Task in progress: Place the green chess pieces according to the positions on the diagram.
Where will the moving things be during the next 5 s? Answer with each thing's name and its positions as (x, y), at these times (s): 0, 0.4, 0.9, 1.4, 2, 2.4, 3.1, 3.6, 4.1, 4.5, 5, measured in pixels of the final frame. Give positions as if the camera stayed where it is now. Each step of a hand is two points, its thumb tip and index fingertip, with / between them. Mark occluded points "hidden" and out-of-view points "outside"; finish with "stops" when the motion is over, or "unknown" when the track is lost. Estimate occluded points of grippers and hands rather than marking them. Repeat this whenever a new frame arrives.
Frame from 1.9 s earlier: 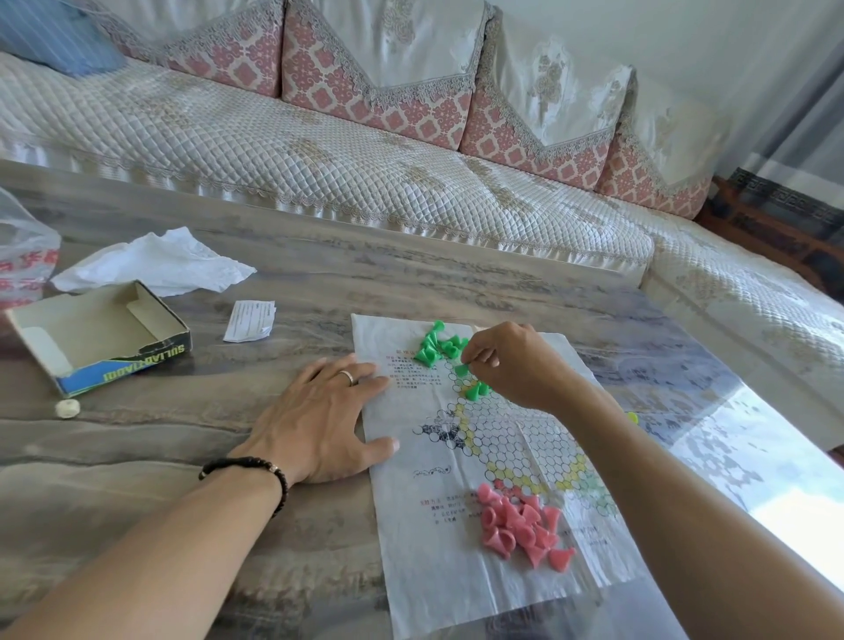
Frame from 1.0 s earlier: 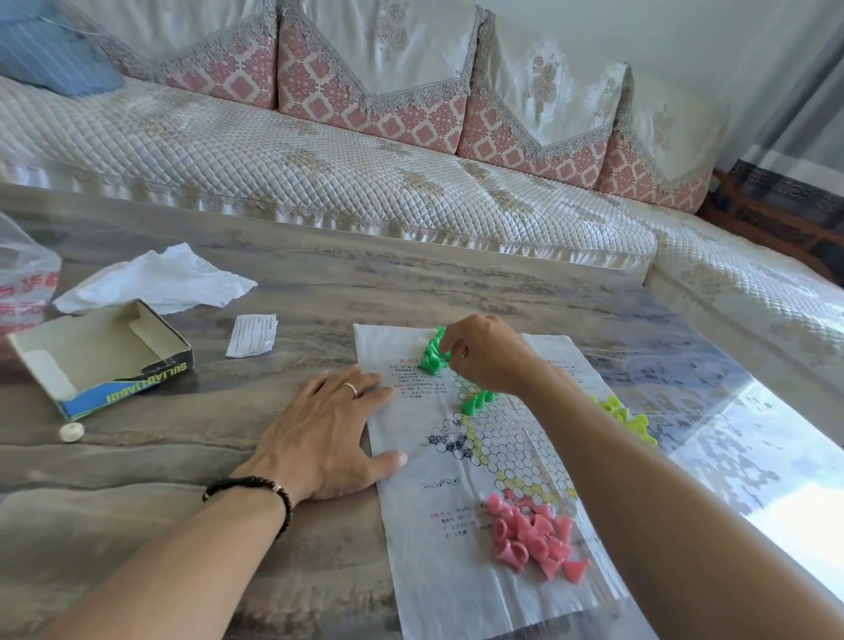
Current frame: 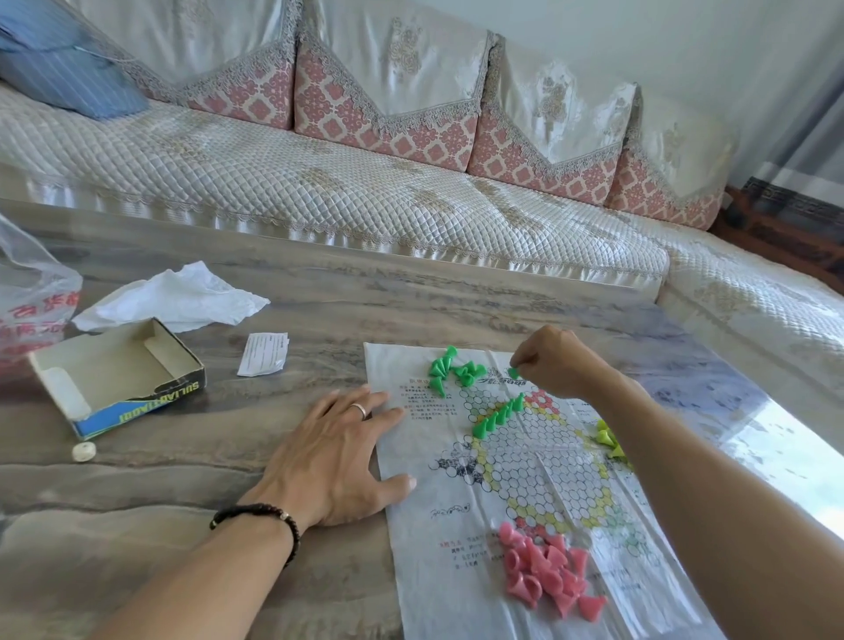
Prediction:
green cone chess piece: (513, 372) (501, 395) stops
green cone chess piece: hidden hidden (478, 370) (475, 372) (486, 358) (487, 380) (493, 404) stops
green cone chess piece: hidden hidden hidden hidden hidden hidden (456, 375) (457, 375) (489, 368) (485, 382) (482, 409)
right hand: (528, 363)/(520, 374) (504, 381)/(503, 382) (501, 365)/(493, 364) (487, 372)/(468, 369) (483, 350)/(484, 354) (500, 365)/(489, 372) (489, 368)/(480, 367) (457, 375)/(464, 368) (488, 354)/(484, 357) (502, 372)/(487, 377) (485, 396)/(478, 396)

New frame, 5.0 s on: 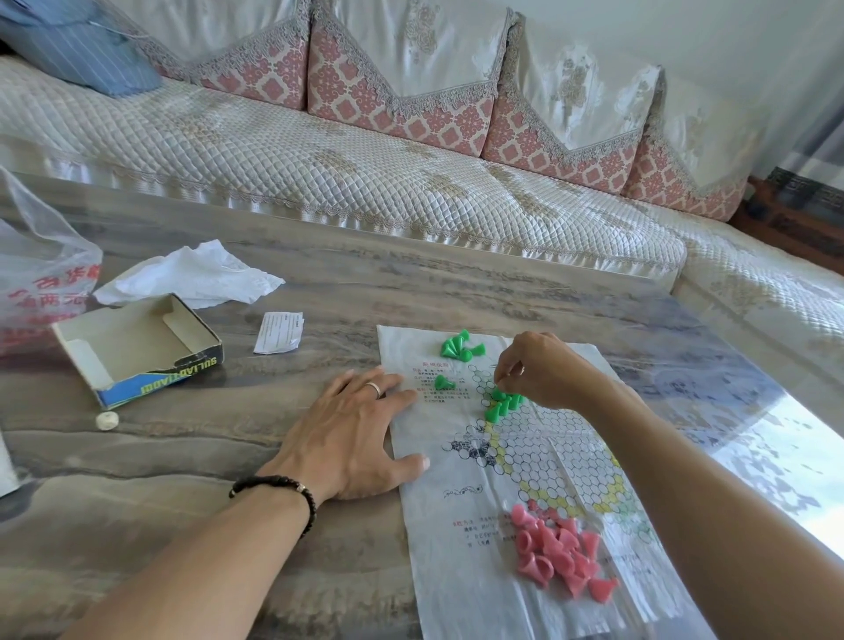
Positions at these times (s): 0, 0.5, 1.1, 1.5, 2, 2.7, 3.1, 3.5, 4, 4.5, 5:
green cone chess piece: (443, 383) (443, 383) (437, 377) (484, 359) (489, 389) (486, 400) stops
green cone chess piece: hidden hidden hidden hidden hidden (464, 338) (461, 344) (478, 351) (501, 361) (500, 379) (500, 376)
right hand: (499, 380)/(492, 381) (496, 378)/(489, 370) (432, 386)/(428, 372) (502, 348)/(495, 368) (501, 369)/(487, 377) (482, 342)/(470, 342) (462, 356)/(462, 352) (506, 336)/(491, 336) (518, 349)/(503, 356) (512, 362)/(508, 369) (489, 344)/(466, 333)

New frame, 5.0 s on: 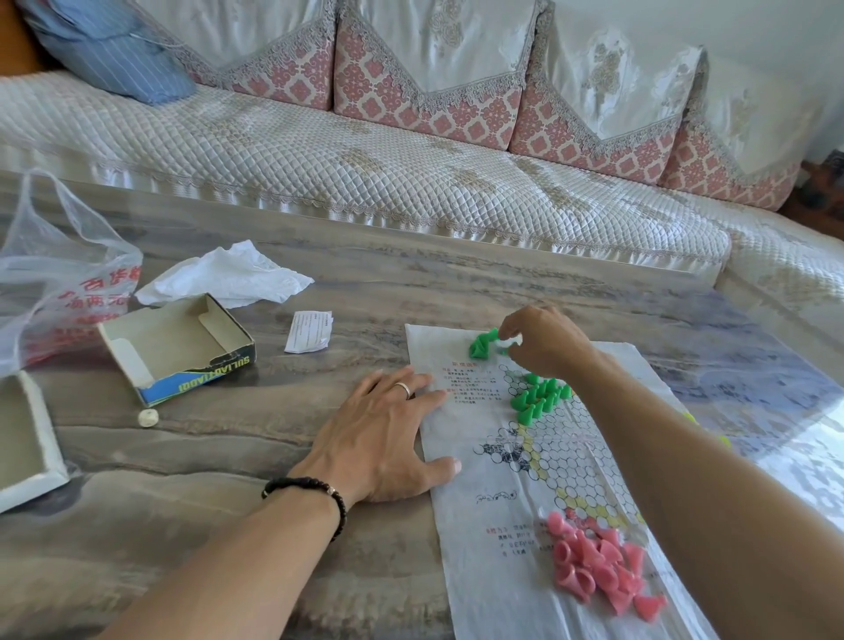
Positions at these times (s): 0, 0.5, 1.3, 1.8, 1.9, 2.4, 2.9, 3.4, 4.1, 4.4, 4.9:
green cone chess piece: (515, 348) (519, 347) (526, 383) (525, 384) (525, 384) (525, 384) (525, 384) (525, 384) hidden hidden hidden
green cone chess piece: hidden (479, 352) (479, 352) (479, 352) (479, 352) (475, 350) (506, 343) (521, 362) (514, 389) stops
green cone chess piece: hidden hidden hidden hidden hidden hidden hidden (496, 341) (496, 341) (496, 341) (520, 334)
right hand: (521, 344)/(498, 332) (522, 333)/(513, 338) (534, 368)/(524, 373) (535, 369)/(521, 373) (527, 362)/(514, 360) (479, 354)/(474, 346) (519, 334)/(505, 340) (532, 348)/(523, 355) (513, 364)/(505, 365) (499, 319)/(499, 315) (520, 320)/(514, 320)

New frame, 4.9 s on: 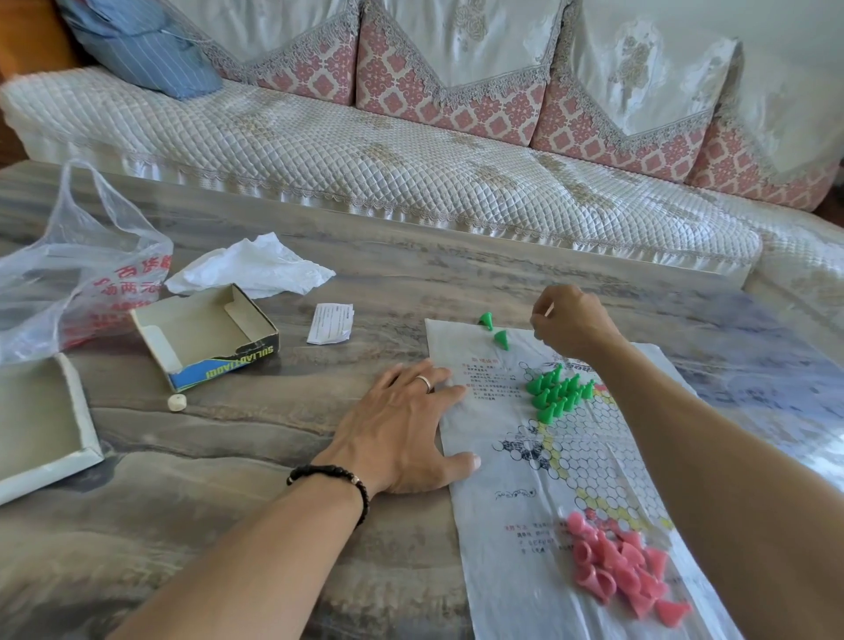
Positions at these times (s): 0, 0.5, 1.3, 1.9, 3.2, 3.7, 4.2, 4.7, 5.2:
green cone chess piece: (539, 331) (548, 339) (537, 369) hidden (539, 370) stops
green cone chess piece: (501, 339) (501, 339) (501, 339) (499, 340) (530, 375) stops
green cone chess piece: (487, 321) (487, 321) (487, 321) (487, 321) (487, 321) (487, 321) (491, 322) (527, 330) (525, 357)
left hand: (481, 452)/(470, 372) (483, 453)/(467, 370) (480, 446)/(466, 373) (478, 436)/(461, 370) stops
right hand: (539, 317)/(533, 318) (547, 332)/(548, 334) (543, 355)/(537, 361) (504, 335)/(490, 334) (535, 356)/(525, 359) (511, 318)/(508, 309) (509, 312)/(492, 315) (532, 321)/(524, 319) (531, 341)/(522, 346)

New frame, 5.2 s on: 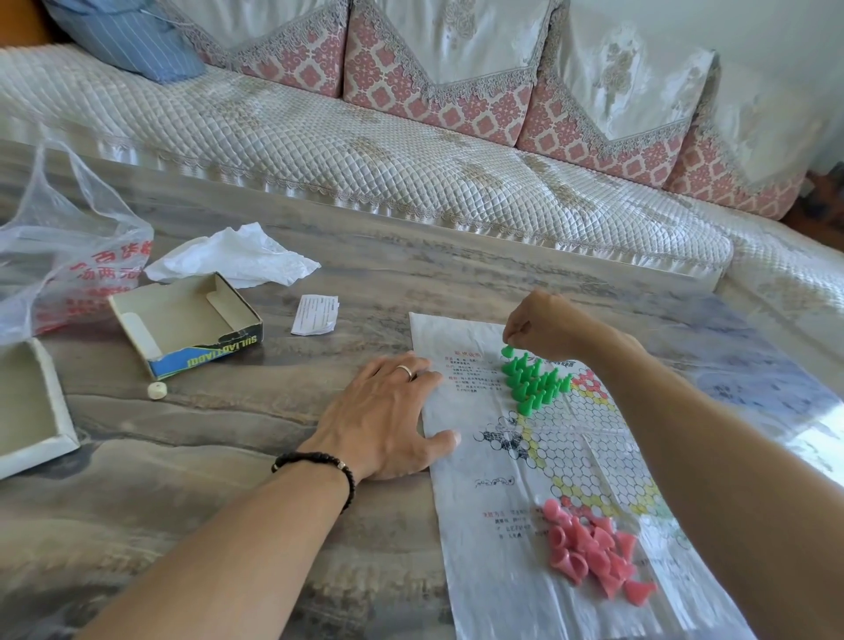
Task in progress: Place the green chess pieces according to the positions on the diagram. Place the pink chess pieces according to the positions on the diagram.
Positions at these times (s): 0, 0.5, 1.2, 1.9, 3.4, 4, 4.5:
pink cone chess piece: hidden hidden (551, 510) (551, 521) (553, 469) stops
pink cone chess piece: hidden hidden hidden hidden hidden (596, 515) (576, 493)
left hand: (463, 428)/(447, 362) (462, 432)/(445, 360) (475, 459)/(459, 382) (505, 541)/(473, 431) (498, 555)/(471, 437) stops
right hand: (514, 336)/(505, 341) (506, 337)/(498, 339) (557, 396)/(549, 398) (549, 499)/(547, 497) (592, 463)/(576, 460) (590, 490)/(585, 485) (582, 478)/(574, 474)

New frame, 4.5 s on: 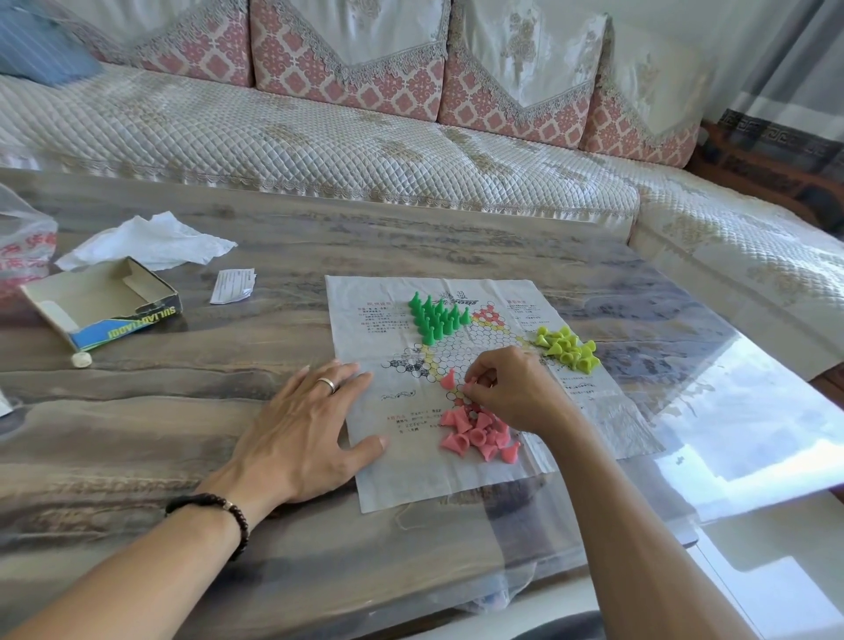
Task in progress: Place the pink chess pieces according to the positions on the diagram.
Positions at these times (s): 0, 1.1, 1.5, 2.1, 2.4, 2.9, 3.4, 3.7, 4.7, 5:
pink cone chess piece: hidden (486, 412) (493, 377) (476, 393) stops
pink cone chess piece: hidden hidden hidden hidden (505, 423) (509, 409) (497, 401) stops
pink cone chess piece: hidden (509, 452) (509, 452) (509, 452) (509, 452) (509, 452) (509, 452) (509, 452) (511, 450) (521, 407)
right hand: (471, 383)/(466, 382) (494, 400)/(490, 402) (491, 376)/(497, 366) (480, 390)/(477, 388) (496, 386)/(499, 388) (512, 406)/(511, 411) (499, 403)/(497, 404) (495, 398)/(491, 398) (511, 456)/(520, 457) (520, 405)/(529, 412)

